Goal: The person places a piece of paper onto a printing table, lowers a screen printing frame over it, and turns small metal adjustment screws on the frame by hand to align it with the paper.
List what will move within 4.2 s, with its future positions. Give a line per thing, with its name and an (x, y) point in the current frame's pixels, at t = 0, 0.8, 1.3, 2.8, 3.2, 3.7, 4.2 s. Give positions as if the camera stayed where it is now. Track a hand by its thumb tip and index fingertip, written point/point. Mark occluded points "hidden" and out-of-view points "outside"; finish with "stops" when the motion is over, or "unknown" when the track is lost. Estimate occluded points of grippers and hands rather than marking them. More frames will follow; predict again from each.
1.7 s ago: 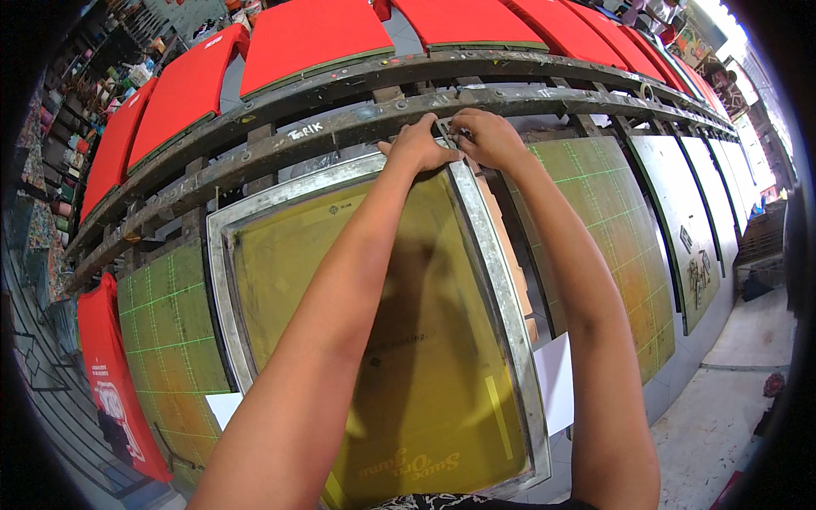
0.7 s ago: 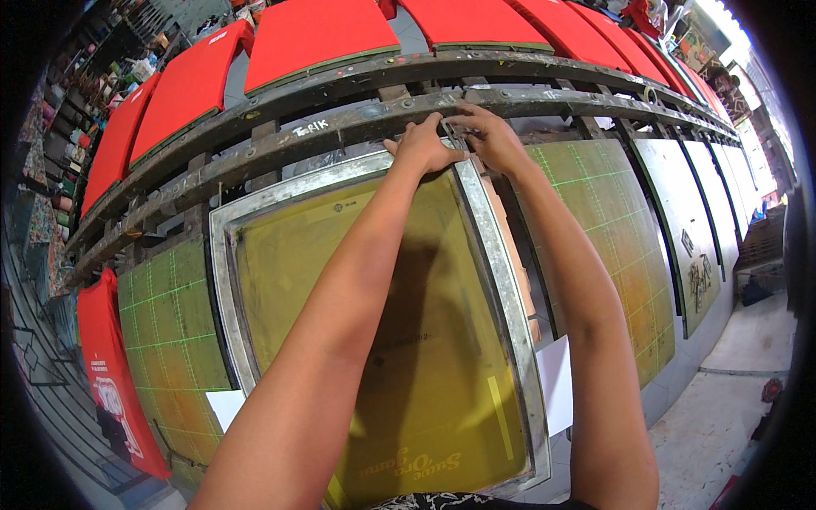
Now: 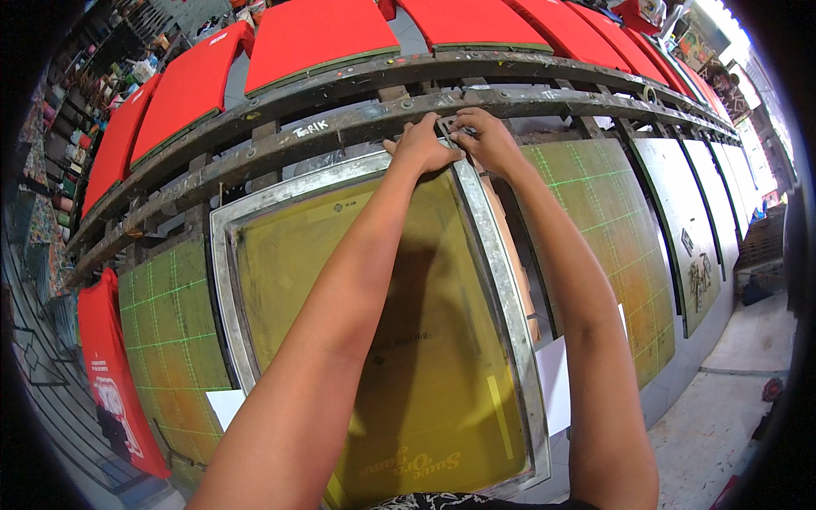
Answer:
slotted metal bracket: (446, 133) (451, 135) (446, 133) (382, 165) (363, 169) (352, 166) (327, 173)
left hand: (464, 159)/(431, 117) (462, 167)/(432, 123) (457, 161)/(426, 122) (385, 196)/(370, 151) (365, 201)/(348, 155) (353, 194)/(341, 150) (326, 201)/(316, 154)
right hand: (455, 137)/(454, 125) (469, 137)/(465, 126) (465, 137)/(463, 130) (398, 156)/(397, 145) (378, 159)/(378, 148) (370, 157)/(374, 152) (347, 168)/(346, 161)

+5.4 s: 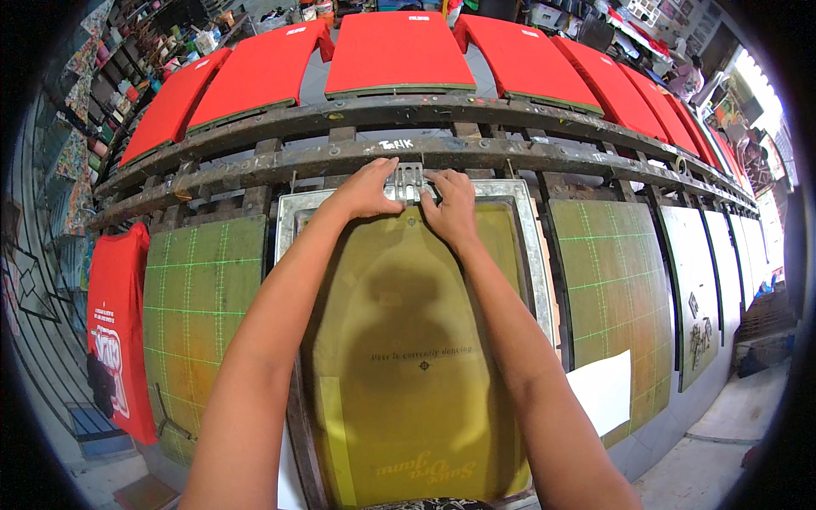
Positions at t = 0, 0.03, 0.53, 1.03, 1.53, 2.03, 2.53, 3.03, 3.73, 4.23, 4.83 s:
small flat wrench: hidden hidden hidden (221, 439) (225, 437) (218, 435) (384, 410) (525, 347) (514, 286) (451, 176) (429, 175)
left hand: (398, 207)/(395, 158) (399, 207)/(395, 158) (392, 220)/(374, 159) (180, 411)/(163, 403) (213, 435)/(203, 426) (213, 445)/(207, 441) (363, 428)/(361, 414) (420, 194)/(395, 154) (422, 200)/(405, 158) stops
right hand: (425, 192)/(430, 175) (426, 192)/(430, 175) (425, 190)/(432, 169) (466, 164)/(460, 154) (427, 383)/(420, 366) (363, 471)/(355, 453) (379, 408)/(361, 400) (515, 342)/(504, 346) (491, 284)/(489, 285) (438, 189)/(442, 177) (424, 185)/(427, 173)

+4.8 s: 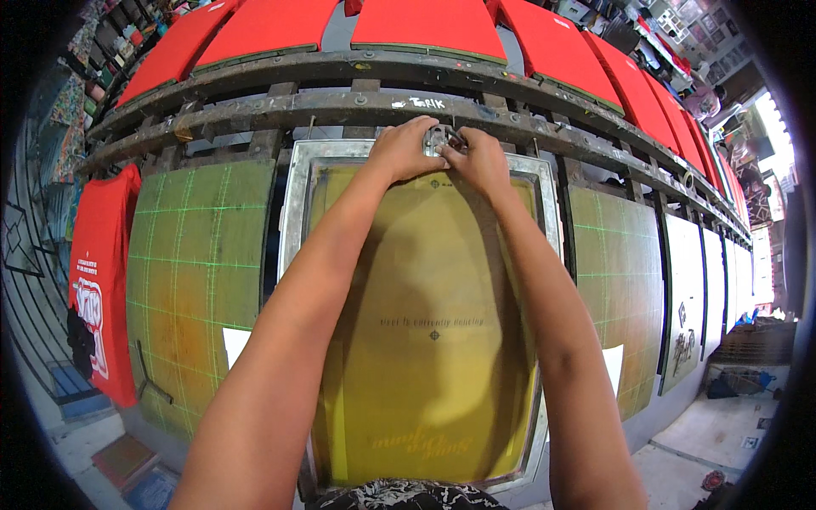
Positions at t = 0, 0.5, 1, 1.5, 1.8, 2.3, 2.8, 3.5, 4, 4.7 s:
small flat wrench: (455, 139) (456, 142) (487, 138) (465, 146) (459, 146) (440, 136) (443, 133) (437, 136) (436, 134) (470, 121)
left hand: (446, 165)/(434, 121) (444, 165)/(435, 120) (446, 166)/(437, 120) (446, 166)/(436, 121) (444, 165)/(434, 118) (438, 162)/(425, 106) stops
right hand: (449, 148)/(453, 137) (448, 147)/(458, 143) (465, 139)/(469, 135) (456, 148)/(456, 139) (448, 148)/(453, 138) (434, 147)/(433, 133) (433, 139)/(445, 129) (435, 146)/(433, 134) (433, 143)/(434, 131) (458, 132)/(470, 119)

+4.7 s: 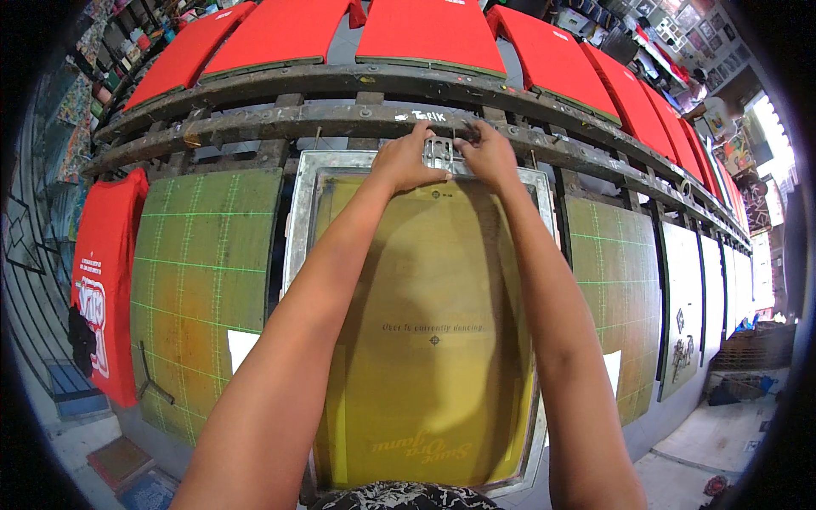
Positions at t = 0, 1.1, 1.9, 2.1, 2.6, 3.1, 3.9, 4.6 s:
small flat wrench: (472, 134) (459, 154) (457, 156) (463, 159) (459, 155) (437, 148) (477, 151) (460, 153)
right hand: (460, 144)/(471, 132) (450, 163)/(455, 153) (452, 162)/(454, 150) (458, 164)/(456, 152) (456, 162)/(457, 152) (432, 161)/(435, 146) (467, 159)/(472, 148) (451, 162)/(456, 150)

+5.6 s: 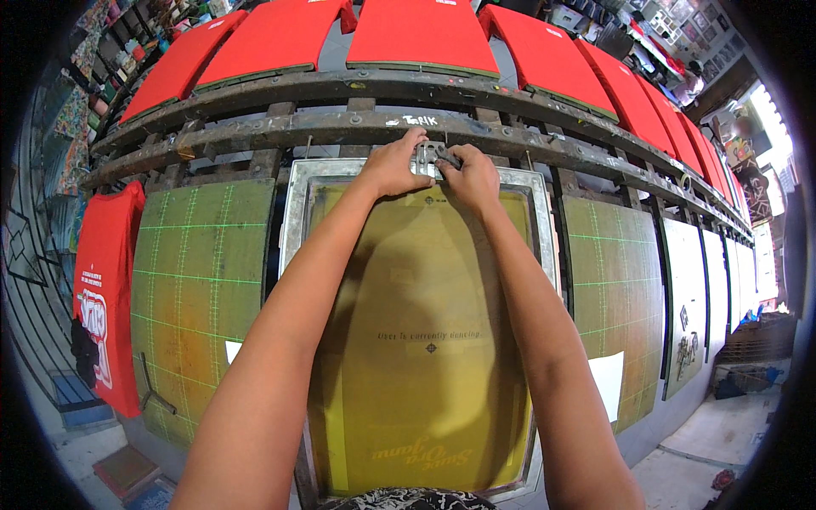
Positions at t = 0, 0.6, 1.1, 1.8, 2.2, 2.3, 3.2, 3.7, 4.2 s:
small flat wrench: (450, 159) (450, 161) (428, 158) (433, 152) (461, 163) (462, 161) (450, 179) (458, 164) (454, 164)
right hand: (440, 164)/(448, 156) (439, 165)/(448, 157) (424, 167)/(426, 153) (426, 159)/(432, 146) (465, 169)/(463, 157) (465, 169)/(463, 157) (459, 189)/(455, 169) (471, 168)/(453, 158) (475, 174)/(456, 160)

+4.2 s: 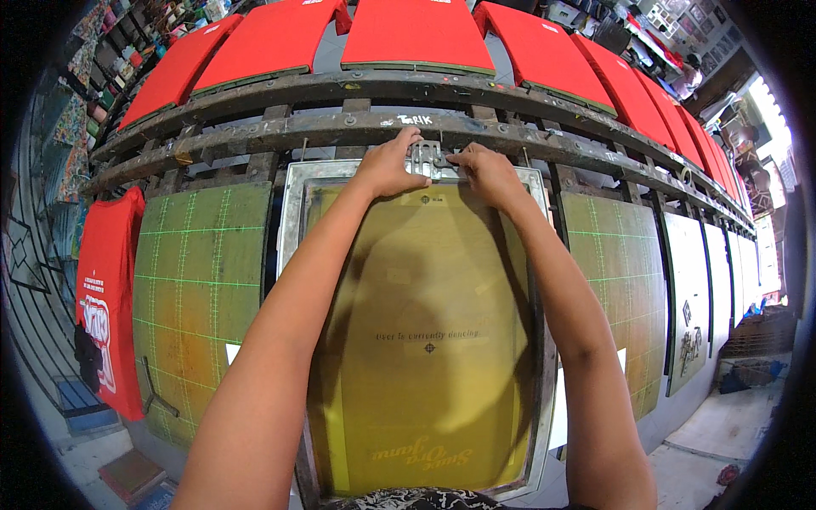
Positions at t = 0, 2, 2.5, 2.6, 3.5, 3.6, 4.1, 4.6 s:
small flat wrench: (453, 162) (447, 156) (443, 159) (441, 156) (444, 156) (443, 157) (430, 181) (443, 162)
right hand: (473, 172)/(455, 159) (453, 166)/(439, 155) (454, 170)/(434, 159) (455, 165)/(433, 155) (457, 165)/(439, 152) (456, 162)/(438, 152) (439, 194)/(429, 176) (460, 170)/(440, 158)

